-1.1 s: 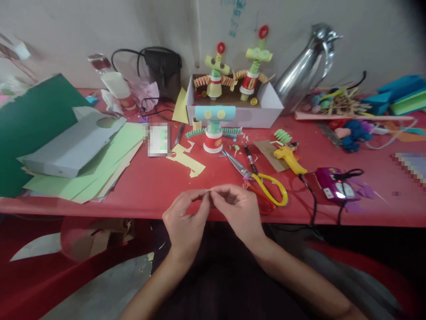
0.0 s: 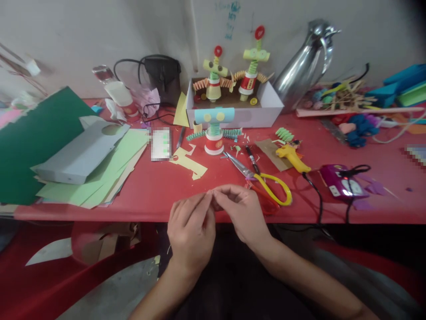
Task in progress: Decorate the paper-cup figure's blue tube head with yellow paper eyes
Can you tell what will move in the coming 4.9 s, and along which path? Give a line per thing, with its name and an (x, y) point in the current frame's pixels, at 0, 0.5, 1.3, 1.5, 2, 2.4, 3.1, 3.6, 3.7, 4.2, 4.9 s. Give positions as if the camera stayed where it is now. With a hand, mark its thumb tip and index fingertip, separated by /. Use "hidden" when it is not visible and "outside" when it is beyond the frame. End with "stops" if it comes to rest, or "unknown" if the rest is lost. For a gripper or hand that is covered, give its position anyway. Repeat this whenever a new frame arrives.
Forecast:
small pale paper piece: (212, 192) (212, 194) (209, 195) (196, 192) (192, 192) (194, 196) (193, 199) (193, 198) (193, 198) (193, 196) hidden
scissors with red and yellow handles: (254, 178) (254, 178) (254, 178) (252, 182) (259, 200) (237, 214) (238, 217) (237, 218) (237, 219) (232, 216) (243, 190)
left hand: (210, 206)/(216, 193) (209, 204)/(212, 191) (209, 196)/(207, 195) (199, 192)/(197, 193) (193, 192)/(193, 194) (195, 197)/(196, 199) (195, 201)/(195, 199) (195, 200)/(197, 199) (195, 200)/(196, 200) (197, 194)/(196, 195) (158, 182)/(162, 172)
right hand: (213, 193)/(210, 196) (215, 194)/(212, 196) (217, 195)/(213, 200) (252, 195)/(248, 186) (256, 231)/(255, 186) (239, 264)/(232, 202) (243, 254)/(232, 210) (245, 237)/(229, 214) (243, 237)/(229, 214) (231, 233)/(225, 210) (246, 198)/(246, 184)

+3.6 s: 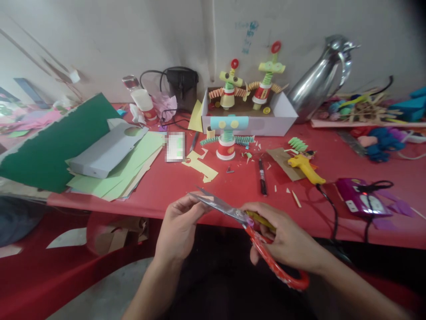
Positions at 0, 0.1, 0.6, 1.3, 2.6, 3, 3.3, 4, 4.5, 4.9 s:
small pale paper piece: (206, 197) (206, 198) (206, 195) hidden (220, 151) (218, 153) (217, 155) stops
scissors with red and yellow handles: (248, 221) (247, 222) (243, 219) (253, 195) (267, 178) stops
left hand: (209, 200)/(210, 199) (208, 199)/(209, 199) (210, 194)/(209, 195) (172, 180)/(176, 171) (219, 154)/(217, 151) (217, 154)/(214, 152) (217, 155)/(214, 154) (218, 160)/(214, 153) (219, 160)/(219, 162) (218, 158)/(218, 161)
right hand: (255, 241)/(239, 217) (252, 241)/(239, 217) (241, 235)/(235, 213) (256, 204)/(257, 190) (226, 153)/(219, 154) (223, 156)/(215, 154) (221, 158)/(214, 156) (221, 157)/(220, 160) stops

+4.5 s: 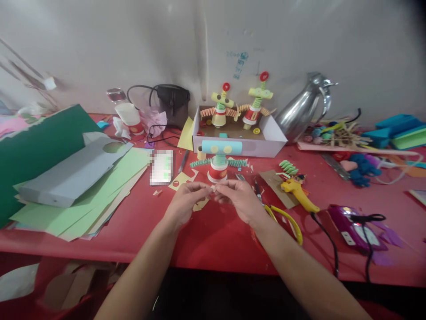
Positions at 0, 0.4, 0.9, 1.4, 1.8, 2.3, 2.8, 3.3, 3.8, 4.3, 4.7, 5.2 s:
small pale paper piece: (213, 188) (212, 187) (213, 186) (216, 193) (196, 220) (195, 221) (201, 225) (201, 237) (204, 240) (202, 244) stops
scissors with red and yellow handles: (266, 208) (266, 208) (266, 208) (266, 208) (260, 211) (281, 214) (259, 259) (244, 255) (249, 265) (254, 279) (254, 282) (256, 287)
left hand: (213, 190)/(213, 192) (212, 188)/(212, 191) (211, 185)/(212, 188) (216, 199)/(216, 198) (199, 222)/(199, 221) (199, 224)/(198, 220) (203, 227)/(204, 223) (210, 242)/(212, 235) (211, 245)/(212, 243) (211, 249)/(211, 248) (209, 250)/(211, 244) (207, 252)/(208, 246)
right hand: (215, 186)/(215, 188) (215, 184)/(214, 189) (215, 186)/(215, 189) (216, 197)/(218, 203) (264, 230)/(266, 214) (285, 244)/(289, 211) (246, 292)/(255, 239) (234, 290)/(242, 241) (243, 289)/(243, 251) (248, 305)/(241, 262) (249, 310)/(241, 265) (254, 319)/(242, 266)

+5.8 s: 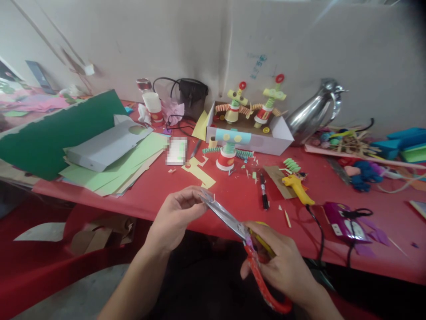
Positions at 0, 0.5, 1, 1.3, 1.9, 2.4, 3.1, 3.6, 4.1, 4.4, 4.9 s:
scissors with red and yellow handles: (248, 238) (249, 238) (250, 238) (255, 229) (246, 233) (248, 232) (249, 235) (250, 236) (251, 238) (251, 239) (246, 206)
left hand: (211, 203)/(211, 200) (210, 202)/(209, 200) (212, 200)/(209, 201) (207, 194)/(207, 195) (209, 198)/(207, 197) (212, 209)/(212, 207) (212, 210)/(212, 208) (213, 205)/(208, 200) (211, 203)/(203, 198) (210, 203)/(202, 196) (205, 190)/(207, 188)
right hand: (243, 255)/(240, 227) (246, 252)/(242, 226) (247, 251)/(242, 226) (249, 242)/(246, 221) (239, 253)/(239, 223) (246, 250)/(243, 219) (254, 247)/(241, 222) (253, 248)/(242, 223) (251, 251)/(242, 224) (252, 248)/(241, 225) (242, 214)/(242, 200)

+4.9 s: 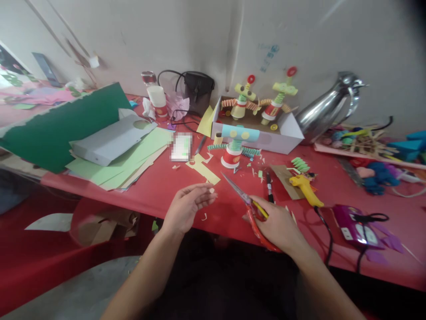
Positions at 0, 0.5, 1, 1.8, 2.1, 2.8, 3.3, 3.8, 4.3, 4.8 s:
small pale paper piece: (212, 190) (207, 192) (211, 192) (211, 199) (212, 195) (206, 187) (207, 187) stops
scissors with red and yellow handles: (251, 204) (251, 218) (247, 223) (253, 225) (255, 223) (239, 221) (239, 222) (248, 217) (241, 221) (237, 219)
left hand: (210, 187)/(211, 186) (213, 193)/(209, 193) (215, 194)/(212, 194) (217, 202)/(218, 201) (214, 196)/(213, 196) (208, 187)/(212, 185) (210, 188)/(213, 187) (208, 187)/(209, 185) stops
right hand: (247, 212)/(247, 198) (246, 231)/(250, 208) (241, 241)/(244, 213) (258, 237)/(247, 214) (258, 235)/(250, 212) (238, 233)/(238, 209) (245, 235)/(239, 210) (248, 229)/(243, 207) (234, 234)/(240, 209) (237, 230)/(237, 208)

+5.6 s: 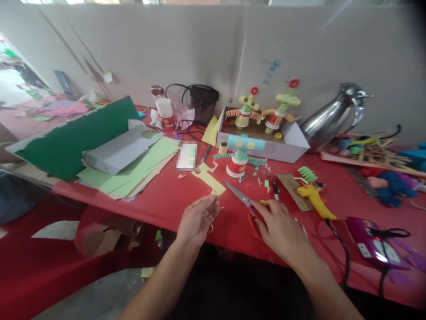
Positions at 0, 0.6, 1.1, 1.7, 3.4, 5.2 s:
small pale paper piece: (214, 195) (230, 198) hidden hidden hidden hidden
left hand: (215, 197)/(214, 197) (224, 201)/(229, 199) (184, 175)/(183, 163) (187, 175)/(184, 167) (190, 179)/(185, 169) (115, 208)/(118, 203)
right hand: (261, 216)/(253, 203) (237, 198)/(230, 197) (245, 185)/(243, 187) (252, 180)/(251, 182) (217, 203)/(211, 200) unknown

